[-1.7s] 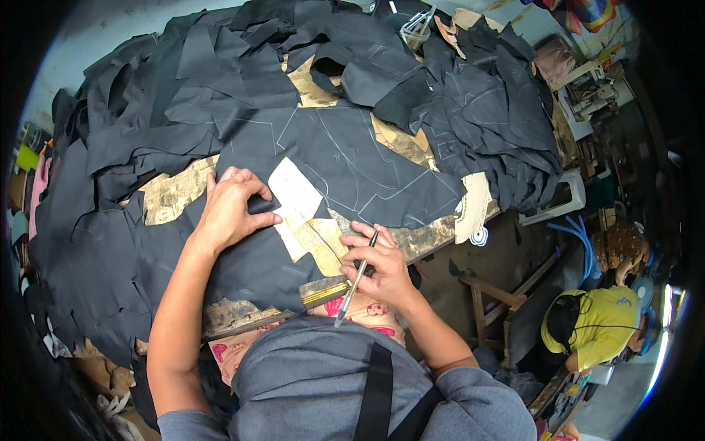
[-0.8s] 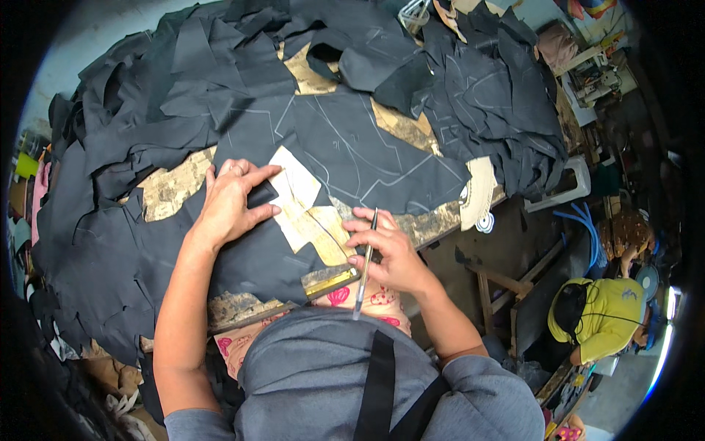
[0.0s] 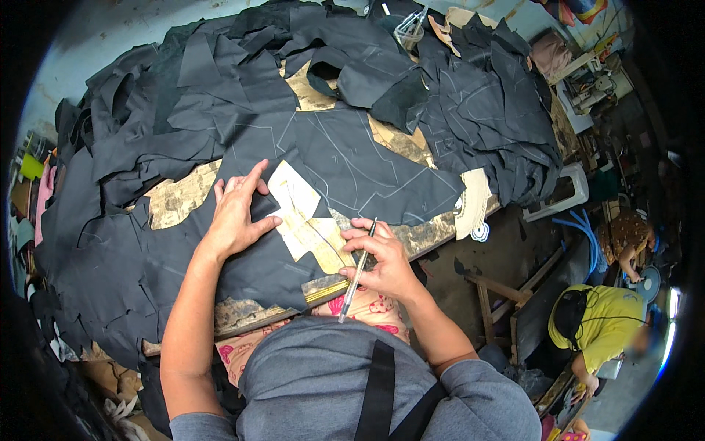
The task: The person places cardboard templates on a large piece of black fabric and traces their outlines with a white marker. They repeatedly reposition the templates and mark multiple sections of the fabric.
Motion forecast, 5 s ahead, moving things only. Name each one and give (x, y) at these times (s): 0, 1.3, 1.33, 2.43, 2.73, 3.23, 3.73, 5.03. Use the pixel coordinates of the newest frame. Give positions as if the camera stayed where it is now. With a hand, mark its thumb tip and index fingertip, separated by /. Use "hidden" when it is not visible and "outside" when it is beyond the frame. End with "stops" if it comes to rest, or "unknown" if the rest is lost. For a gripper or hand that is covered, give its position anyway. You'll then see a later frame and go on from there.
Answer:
cross-shaped cardboard template: (307, 218) (293, 217) stops
white marking pen: (357, 272) (324, 209) (322, 211) (301, 154) (299, 124) (347, 156) (354, 223) (342, 255)
left hand: (275, 225)/(266, 163) (345, 251)/(339, 222) (346, 252)/(340, 223) (332, 244)/(320, 215) (324, 235)/(304, 197) (329, 242)/(296, 189) (321, 237)/(294, 188) (305, 235)/(297, 192)
right hand: (343, 273)/(348, 250) (300, 244)/(301, 237) (301, 247)/(300, 240) (285, 193)/(289, 189) (279, 161)/(284, 157) (316, 173)/(321, 172) (323, 217)/(324, 215) (303, 259)/(305, 253)

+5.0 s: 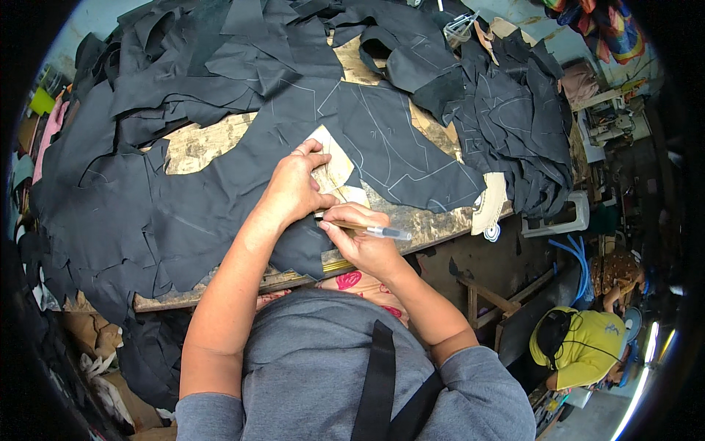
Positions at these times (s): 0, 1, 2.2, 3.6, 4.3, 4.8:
cross-shaped cardboard template: (337, 182) (337, 182) hidden (320, 222) (286, 223) (278, 229)
white marking pen: (366, 229) (416, 232) (431, 253) (413, 269) (370, 257) (365, 268)
left hand: (328, 204)/(327, 160) (330, 210)/(327, 159) (305, 300)/(317, 282) (323, 285)/(343, 245) (336, 280)/(311, 222) (316, 280)/(304, 231)
right hand: (326, 227)/(329, 221) (381, 237)/(384, 237) (399, 233)/(396, 216) (369, 237)/(377, 223) (343, 243)/(355, 228) (339, 256)/(348, 246)

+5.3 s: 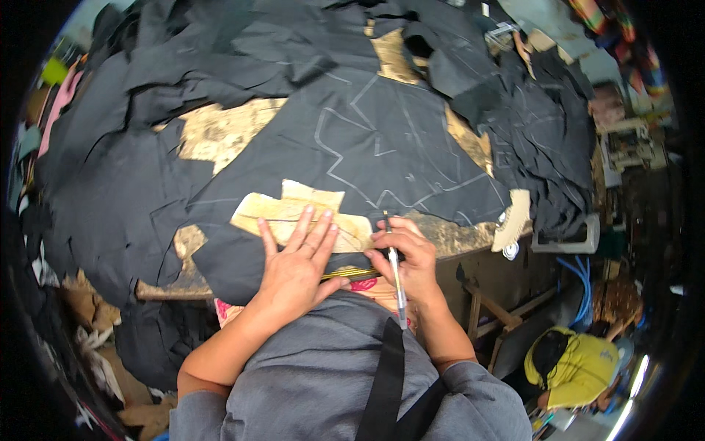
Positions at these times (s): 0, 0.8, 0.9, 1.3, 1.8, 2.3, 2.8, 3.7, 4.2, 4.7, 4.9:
white marking pen: (394, 270) (395, 268) (393, 269) (392, 269) (424, 228) (304, 193) (261, 199) (327, 153) (380, 180) (380, 210) (400, 226)
left hand: (343, 284)/(332, 227) (346, 282)/(335, 225) (344, 282)/(333, 225) (342, 282)/(331, 226) (347, 283)/(332, 222) (348, 271)/(346, 256) (355, 275)/(345, 242) (353, 278)/(339, 221) (349, 282)/(336, 221) (346, 282)/(343, 230) (343, 281)/(343, 230)
right hand: (369, 251)/(377, 243) (369, 250)/(378, 241) (368, 251)/(375, 244) (365, 252)/(374, 245) (369, 217)/(360, 203) (284, 239)/(285, 228) (246, 230)/(245, 220) (289, 180)/(294, 176) (335, 186)/(340, 186) (345, 200)/(350, 200) (360, 219)/(365, 216)

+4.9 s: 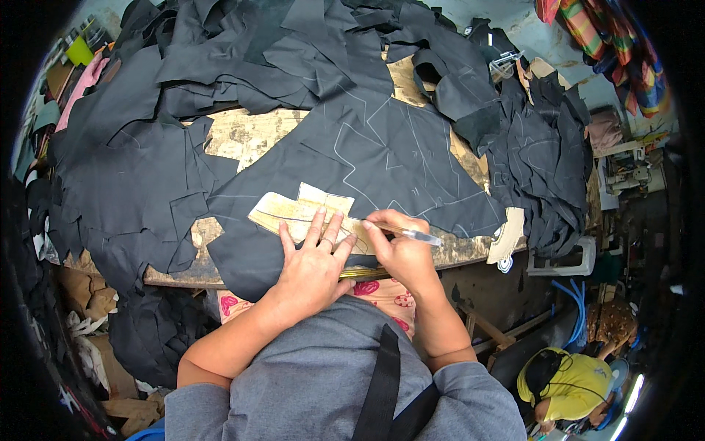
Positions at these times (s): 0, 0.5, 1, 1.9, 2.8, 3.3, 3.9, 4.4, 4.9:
cross-shaped cardboard template: (310, 218) (310, 218) (310, 218) (310, 218) (180, 227) (301, 264) (494, 235) (501, 236) (501, 236)
white marking pen: (404, 233) (391, 248) (345, 233) (425, 257) (426, 244) (396, 321) (506, 236) (483, 218) (395, 172)
black fabric with traced outlines: (310, 172) (310, 172) (310, 172) (310, 172) (310, 172) (310, 172) (308, 190) (285, 190) (311, 164)
left hand: (347, 284)/(351, 235) (324, 279)/(336, 208) (313, 281)/(294, 174) (314, 277)/(305, 191) (178, 254)/(190, 256) (295, 276)/(296, 255) (246, 257)/(214, 232) (186, 221)/(176, 211) (247, 200)/(222, 159)
right hand: (369, 225)/(372, 222) (345, 248)/(349, 243) (307, 241)/(310, 236) (389, 248)/(391, 248) (375, 242)/(375, 243) (353, 293)/(366, 263) (499, 227)/(519, 226) (487, 183)/(496, 179) (408, 149)/(419, 145)

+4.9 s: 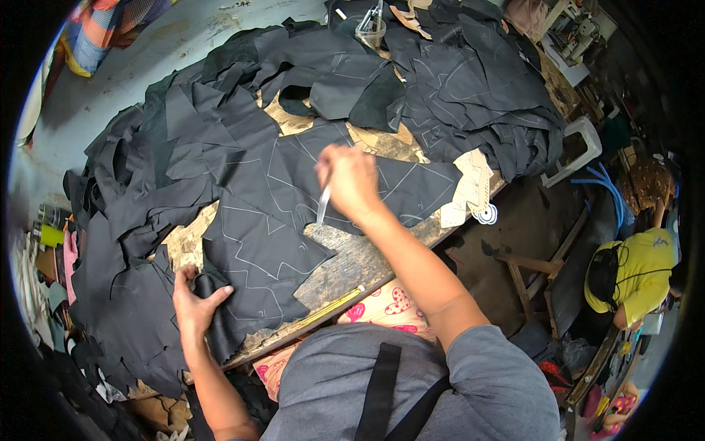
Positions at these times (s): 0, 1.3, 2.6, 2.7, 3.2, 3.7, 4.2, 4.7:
white marking pen: (325, 198) (388, 161) (390, 163) (389, 162) (387, 157) (389, 156) (388, 155) (399, 154)
black fabric with traced outlines: (259, 232) (181, 315) (273, 210) stops
rounded black fabric piece: hidden hidden (74, 238) (132, 247) (265, 286) (267, 286) (264, 288) (185, 304)
left hand: (223, 290)/(190, 268) (140, 329)/(130, 306) (41, 239)/(45, 217) (74, 261)/(79, 237) (212, 311)/(199, 301) (209, 315)/(199, 310) (206, 317)/(195, 314) (150, 334)/(150, 334)
right hand: (324, 171)/(331, 161) (387, 134)/(387, 133) (388, 140)/(388, 137) (387, 139)/(386, 136) (369, 146)/(380, 127) (371, 149)/(377, 128) (374, 147)/(379, 129) (384, 145)/(386, 128)

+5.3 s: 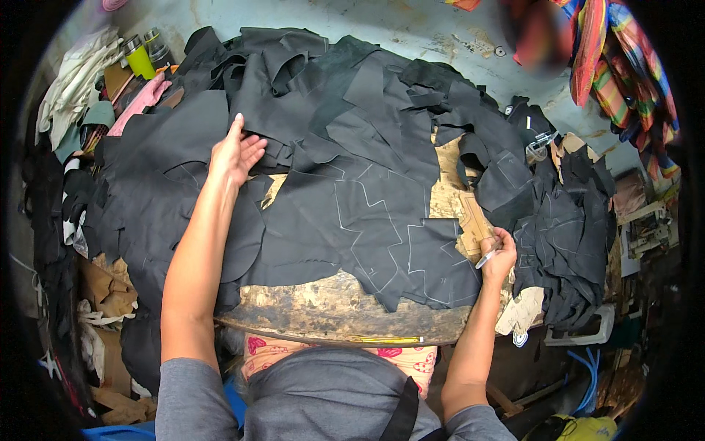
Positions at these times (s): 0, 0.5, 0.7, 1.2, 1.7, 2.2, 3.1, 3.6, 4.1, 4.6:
white marking pen: (488, 256) (482, 255) (481, 253) (481, 252) stops
angular black fabric piece: (264, 127) (261, 92) (304, 158) (286, 177) (336, 264) (349, 275) stops
wide black fabric piece: hidden hidden hidden (265, 92) (265, 92) (265, 92) (292, 97) (277, 78) (344, 96) (341, 222)
left hand: (242, 116)/(246, 129) (187, 69)/(231, 49) (224, 94)/(280, 74) (235, 152)/(282, 132) (278, 250)/(286, 235) (294, 205)/(285, 214) (291, 72)/(282, 72) (249, 34)/(240, 36) outside/(285, 2) (285, 190)/(287, 174)

